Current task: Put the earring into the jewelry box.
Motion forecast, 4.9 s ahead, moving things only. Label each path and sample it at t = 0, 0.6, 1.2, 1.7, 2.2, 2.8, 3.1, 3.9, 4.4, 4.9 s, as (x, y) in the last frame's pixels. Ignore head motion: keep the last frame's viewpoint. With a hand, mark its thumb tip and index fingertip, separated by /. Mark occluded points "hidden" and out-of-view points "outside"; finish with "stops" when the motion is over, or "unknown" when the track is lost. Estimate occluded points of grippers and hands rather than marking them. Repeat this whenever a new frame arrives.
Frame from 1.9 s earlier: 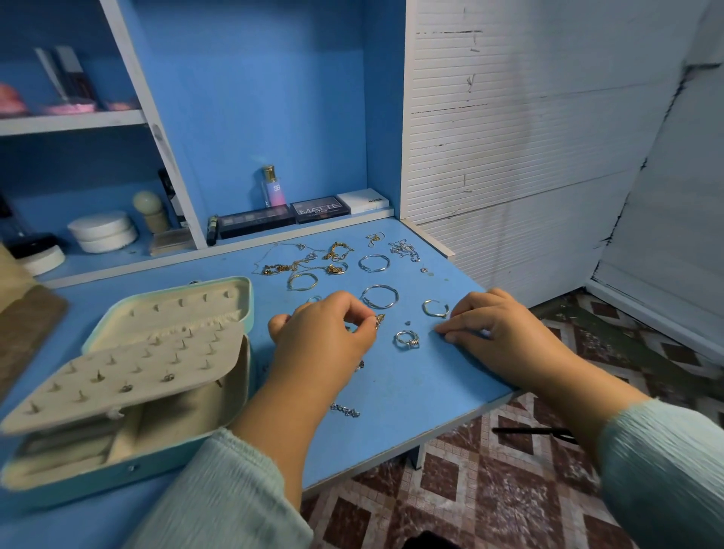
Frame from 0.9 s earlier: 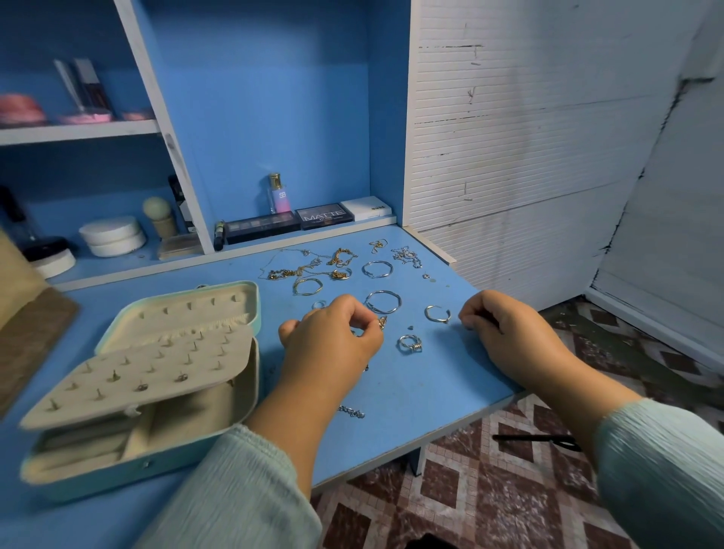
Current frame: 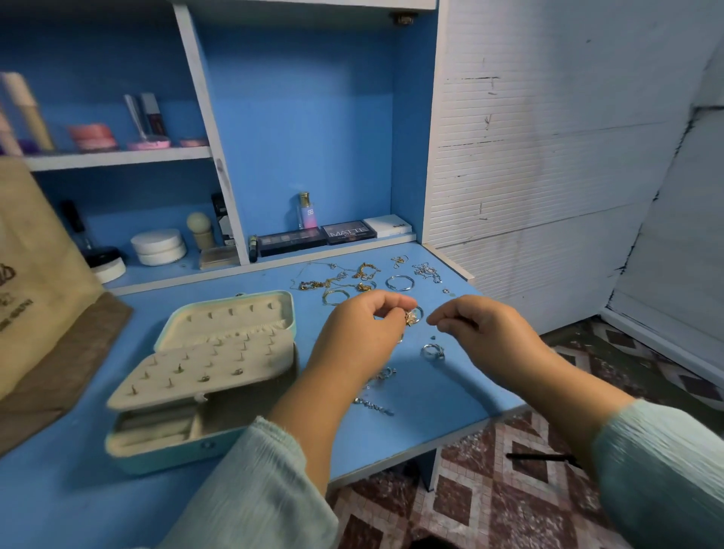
gold butterfly earring: (409, 317) (316, 329) (237, 357) (209, 378) (218, 383) (208, 390) (195, 404) (159, 410) (162, 412) (175, 417)
left hand: (398, 307)/(420, 304) (315, 317)/(320, 313) (241, 349)/(243, 332) (203, 361)/(195, 331) (210, 372)/(203, 334) (210, 386)/(218, 384) (191, 382)/(197, 397) (139, 386)/(152, 399) (149, 383)/(153, 397) (164, 413)/(166, 424)
right hand: (440, 318)/(426, 323) (319, 333)/(312, 336) (245, 359)/(239, 370) (220, 386)/(210, 401) (232, 382)/(209, 392) (208, 368)/(177, 381) (192, 370)/(155, 384) (181, 371)/(145, 372) (175, 401)/(149, 416) (193, 417)/(177, 458)

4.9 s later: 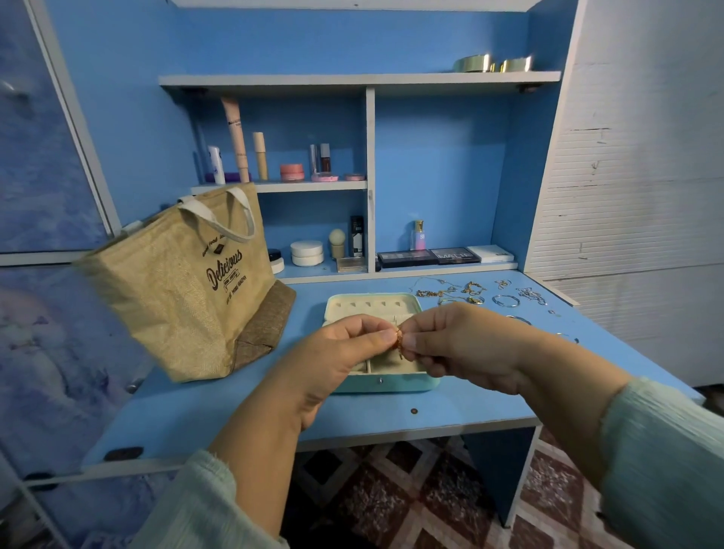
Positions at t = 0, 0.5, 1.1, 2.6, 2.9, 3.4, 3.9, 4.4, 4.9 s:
teal jewelry box with hinged earring panel: (379, 360) (379, 360) (358, 318) (365, 284) (366, 284) (366, 283) (369, 281) (366, 276) (366, 291)
gold butterfly earring: (399, 337) (360, 351) (353, 347) (359, 322) stops
left hand: (395, 333)/(400, 337) (356, 332)/(362, 342) (349, 330)/(354, 340) (352, 302)/(348, 313) (351, 301)/(347, 313) (349, 296)/(349, 309) (357, 305)/(348, 291) (363, 282)/(304, 262) (359, 306)/(317, 264)
right hand: (399, 345)/(403, 359) (395, 346)/(380, 348) (394, 314)/(383, 322) (380, 256)/(369, 263) (380, 257)/(369, 264) stops

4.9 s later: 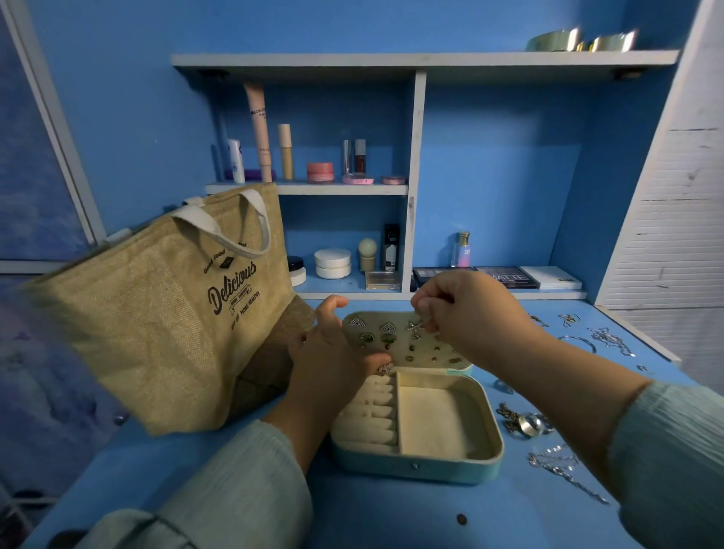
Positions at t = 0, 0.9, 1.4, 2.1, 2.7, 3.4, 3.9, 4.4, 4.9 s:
teal jewelry box with hinged earring panel: (407, 357) (413, 364) stops
left hand: (391, 347)/(342, 289) (386, 349)/(358, 341) (390, 341)/(350, 348) stops
right hand: (422, 298)/(412, 311) (409, 302)/(411, 315) (382, 342)/(377, 348) (383, 349)/(383, 350) (384, 350)/(385, 350) (388, 356)/(386, 356) (395, 356)/(388, 360) (389, 357)/(389, 360) (390, 355)/(385, 356)

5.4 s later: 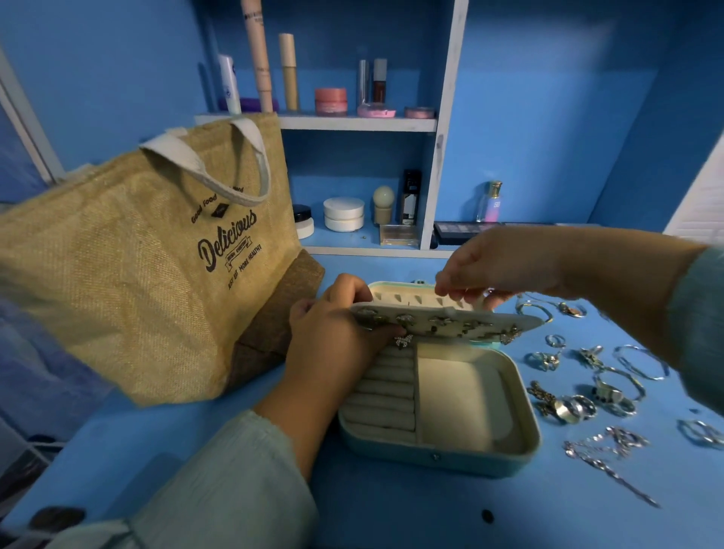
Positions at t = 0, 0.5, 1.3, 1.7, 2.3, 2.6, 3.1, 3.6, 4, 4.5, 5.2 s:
teal jewelry box with hinged earring panel: (437, 335) (432, 328) (442, 324) (442, 335) (442, 348) (449, 355) (395, 361) stops
small silver stud earring: hidden hidden hidden hidden hidden hidden hidden outside (716, 353) (696, 347) outside
left hand: (402, 315)/(369, 300) (407, 316)/(368, 303) (420, 300)/(420, 271) (425, 329)/(437, 324) (420, 378)/(439, 370) (449, 376)/(459, 360) (641, 387)/(640, 378) (688, 369)/(685, 352) (665, 358)/(679, 354) (704, 387)/(702, 391) (694, 374)/(690, 391)
right hand: (434, 280)/(438, 299) (495, 327)/(494, 316) (528, 283)/(506, 282) (521, 326)/(528, 327) (526, 386)/(520, 377) (527, 390)/(528, 396) (654, 385)/(654, 416) outside outside/(697, 325) (701, 334)/(688, 338) outside

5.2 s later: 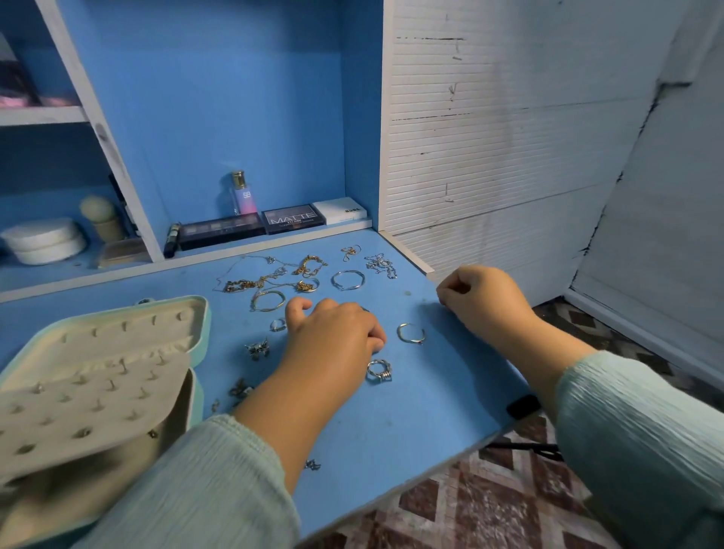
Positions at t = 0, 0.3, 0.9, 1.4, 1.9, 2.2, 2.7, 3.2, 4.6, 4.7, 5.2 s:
teal jewelry box with hinged earring panel: (93, 419) (93, 419) (93, 419) (93, 419) (93, 419) (93, 419) (93, 419) (135, 392) (163, 341) (163, 340) (169, 341)
small silver stud earring: (440, 298) (435, 301) (427, 300) (423, 300) (407, 296) (390, 310) (257, 384) (106, 447) outside outside (2, 372)
left hand: (379, 318)/(383, 333) (376, 316)/(378, 331) (377, 309)/(382, 307) (378, 309)/(387, 308) (368, 285)/(374, 288) (327, 309)/(339, 319) (184, 377)/(198, 368) outside outside outside outside
right hand: (446, 288)/(442, 296) (443, 292)/(432, 291) (430, 297)/(426, 290) (427, 297)/(415, 287) (419, 295)/(402, 289) (397, 315)/(371, 305) (274, 391)/(257, 382) (131, 441)/(99, 447) (0, 361)/outside (5, 363)/outside outside/(0, 356)

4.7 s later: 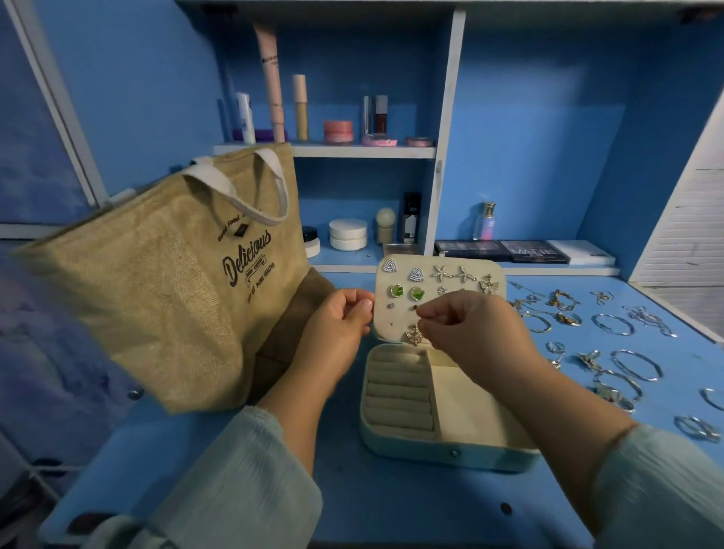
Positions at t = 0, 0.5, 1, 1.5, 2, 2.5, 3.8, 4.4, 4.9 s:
teal jewelry box with hinged earring panel: (432, 331) (436, 333) (442, 330) stops
small silver stud earring: (417, 317) (401, 324) (393, 327) stops
left hand: (366, 295)/(376, 294) (365, 299)/(374, 295) (363, 299)/(371, 292) (362, 302)/(372, 296) (368, 303)/(374, 289) (378, 306)/(381, 300) (376, 313)/(387, 302) (387, 323)/(395, 309) (392, 320)/(398, 310)
right hand: (420, 319)/(413, 310) (399, 322)/(394, 313) (395, 318)/(393, 325) (389, 325)/(390, 327) (391, 318)/(390, 319) stops

